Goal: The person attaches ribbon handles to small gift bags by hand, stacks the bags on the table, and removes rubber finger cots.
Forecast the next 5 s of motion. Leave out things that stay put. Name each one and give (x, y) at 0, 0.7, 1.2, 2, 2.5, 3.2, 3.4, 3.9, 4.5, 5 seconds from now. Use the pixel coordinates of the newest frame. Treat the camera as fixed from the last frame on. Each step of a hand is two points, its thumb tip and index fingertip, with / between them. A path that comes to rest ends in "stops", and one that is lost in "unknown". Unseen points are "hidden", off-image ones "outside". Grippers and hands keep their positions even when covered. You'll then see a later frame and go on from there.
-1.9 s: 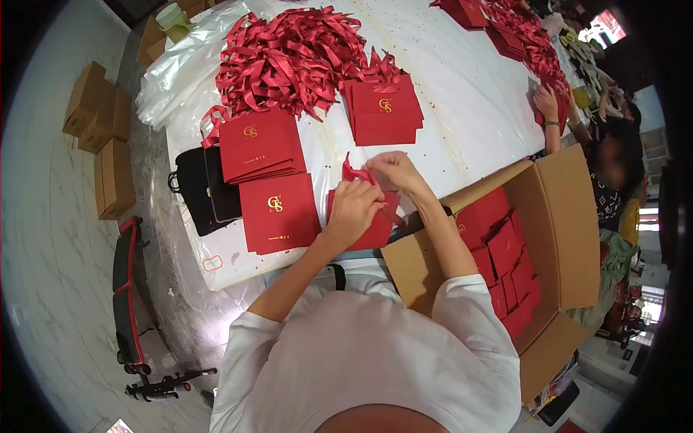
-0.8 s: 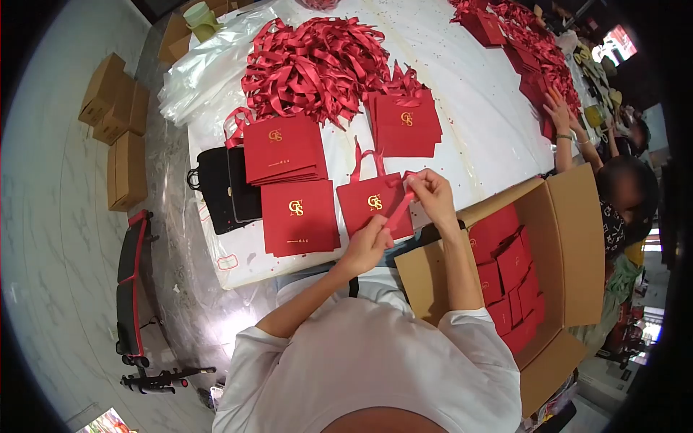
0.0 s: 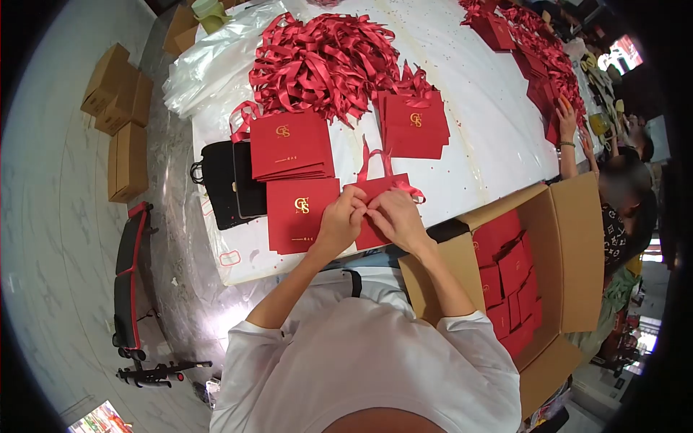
red gift bag with gold logo: (382, 211) (389, 216) (400, 212) (396, 230) (395, 234) (397, 235) (398, 235) (415, 215) (403, 229) (422, 148)
red satin ribbon: (408, 192) (421, 199) (425, 191) (414, 228) (406, 229) (405, 228) (404, 228) (428, 215) (404, 191) (438, 122)
left hand: (362, 211)/(363, 200) (363, 200)/(365, 190) (367, 198)/(370, 192) (384, 209)/(380, 205) (382, 205)/(377, 200) (380, 181)/(377, 178) (384, 182)/(381, 181) (387, 199)/(377, 182) (382, 219)/(377, 201) (303, 190)/(297, 176)
right hand: (372, 213)/(375, 208) (375, 200)/(380, 199) (375, 204)/(383, 203) (390, 195)/(392, 195) (391, 166)/(393, 170) (395, 180)/(401, 183) (391, 180)/(391, 181) (425, 162)/(421, 162) (431, 162)/(436, 149) (446, 147)/(447, 140)

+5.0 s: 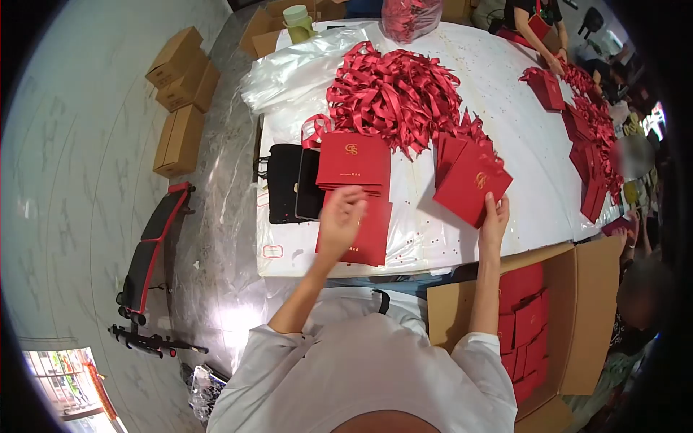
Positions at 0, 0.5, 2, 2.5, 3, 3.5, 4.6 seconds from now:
red gift bag with gold logo: (473, 185) (464, 171) stops
red gift bag with gold logo: (354, 229) (354, 229) (354, 229) (355, 229) (355, 229) (368, 228) (439, 214)
red satin ribbon: (491, 165) (478, 151) stops
crumpled beige tissue: hidden hidden (367, 346) (358, 393) hidden hidden (416, 252)
left hand: (363, 203)/(360, 190) (293, 195)/(295, 180) (408, 393)/(407, 398) outside outside outside (399, 232)/(413, 232)
right hand: (490, 192)/(492, 186) (482, 189)/(496, 182) (376, 224)/(390, 220) (372, 231)/(390, 224) (372, 231)/(390, 225) (391, 231)/(403, 228) (458, 219)/(465, 218)

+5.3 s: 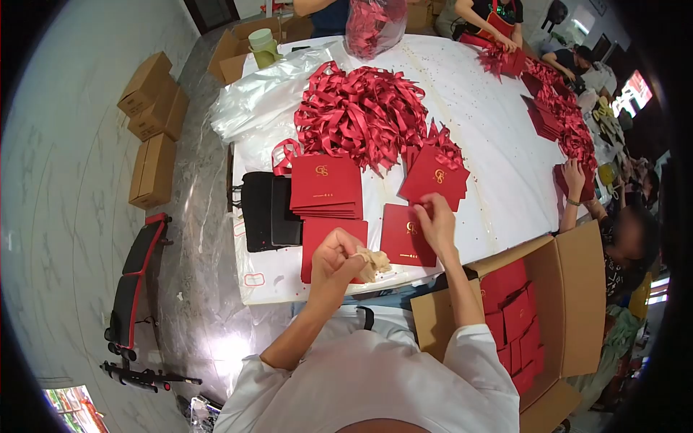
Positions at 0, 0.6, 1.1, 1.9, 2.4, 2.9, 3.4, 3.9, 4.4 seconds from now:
red gift bag with gold logo: (410, 235) (410, 235) (410, 235) (410, 235) (404, 242) (401, 251) stops
red satin ribbon: hidden hidden (415, 189) (463, 271) hidden hidden hidden hidden hidden
crumpled beige tissue: (371, 263) (422, 404) (287, 272) (267, 210) (267, 209) (267, 209) (266, 216) (266, 215) hidden
left hand: (362, 259)/(356, 253) outside (267, 264)/(243, 263) (263, 206)/(261, 204) (271, 203)/(262, 202) (261, 205)/(259, 198) (377, 240)/(379, 227) (284, 229)/(268, 222) (284, 224)/(265, 209)
right hand: (418, 207)/(425, 201) (381, 178)/(385, 173) (439, 200)/(435, 194) (470, 227)/(465, 229) (433, 230)/(433, 227) (417, 229)/(422, 219) (433, 236)/(432, 235) (426, 238)/(427, 238) (425, 242)/(427, 242)

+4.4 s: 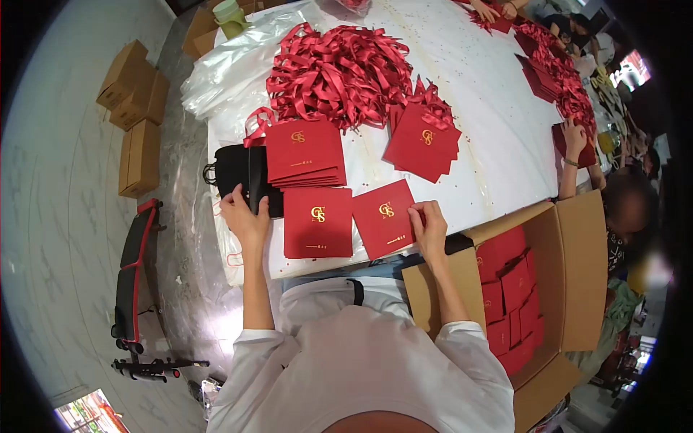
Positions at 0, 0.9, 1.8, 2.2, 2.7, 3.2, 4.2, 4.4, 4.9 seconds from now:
red gift bag with gold logo: (387, 219) (394, 229) (391, 244) (383, 248) (386, 247) (386, 225) (386, 226) (386, 226) (395, 234)
red satin ribbon: hidden hidden (399, 222) (416, 249) (410, 226) (403, 223) (404, 204) (406, 202) (415, 205)
left hand: (261, 198)/(239, 185) (398, 217)/(396, 196) (403, 226)/(399, 216) (409, 241)/(409, 237) (398, 225)/(391, 220) (395, 197)/(392, 192) (373, 226)/(372, 218) (367, 210)/(364, 198) (371, 215)/(370, 206)
right hand: (414, 209)/(417, 208) (414, 211)/(416, 208) (411, 216)/(414, 212) (415, 234)/(412, 235) (423, 199)/(419, 201) (409, 227)/(409, 229) (378, 234)/(379, 225) (383, 222)/(383, 216) (386, 213)/(391, 211)

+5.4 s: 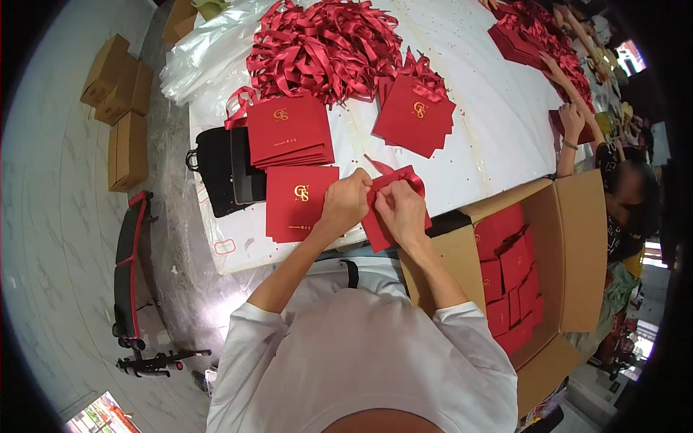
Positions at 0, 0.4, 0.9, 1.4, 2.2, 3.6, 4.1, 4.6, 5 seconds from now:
red gift bag with gold logo: (393, 209) (389, 213) (390, 214) (394, 210) (393, 220) (384, 221) (384, 219) (386, 202) (376, 186)
red satin ribbon: (413, 181) (412, 187) (413, 188) (413, 184) (389, 208) (381, 190) (382, 190) (411, 170) (418, 160)
left hand: (364, 189)/(366, 184) (360, 190)/(365, 187) (360, 191)/(366, 188) (365, 193)/(371, 189) (378, 202)/(373, 194) (375, 170)/(369, 167) (377, 167)/(377, 167) (375, 186)/(367, 157) (372, 220)/(360, 184)
right hand: (380, 195)/(388, 194) (377, 201)/(382, 198) (379, 201)/(386, 199) (379, 201)/(387, 199) (387, 186)/(388, 185) (384, 172)/(390, 167) (387, 167)/(384, 164) (410, 145)/(404, 146) (421, 133)/(413, 132)

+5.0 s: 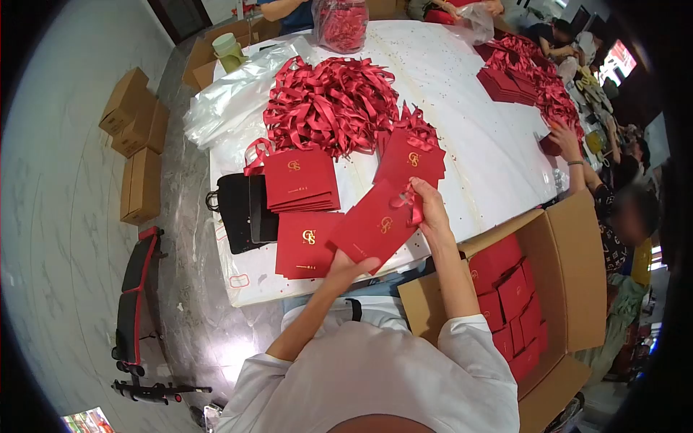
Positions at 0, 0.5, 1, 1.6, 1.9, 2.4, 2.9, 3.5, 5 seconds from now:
red gift bag with gold logo: (376, 226) (341, 238) (343, 245) (362, 239) (364, 238) (370, 240) (375, 248) (379, 255) (388, 246)
red satin ribbon: (409, 201) (374, 189) (372, 197) stops
red satin ribbon: hidden hidden hidden (368, 161) (396, 212) (407, 277) (394, 276) (392, 244) (398, 242)
left hand: (372, 256)/(363, 227) (341, 257)/(335, 246) (345, 275)/(353, 240) (374, 273)/(374, 237) (377, 273)/(376, 238) (376, 243)/(378, 222) (376, 232)/(379, 216) (381, 238)/(386, 225) (390, 227)/(387, 216)
right hand: (414, 179)/(407, 178) (388, 165)/(384, 166) (348, 152)/(350, 146) (390, 175)/(385, 169) (466, 189)/(452, 188) (395, 224)/(394, 216) (394, 225)/(398, 224) (393, 234)/(396, 228) (402, 217)/(401, 220)

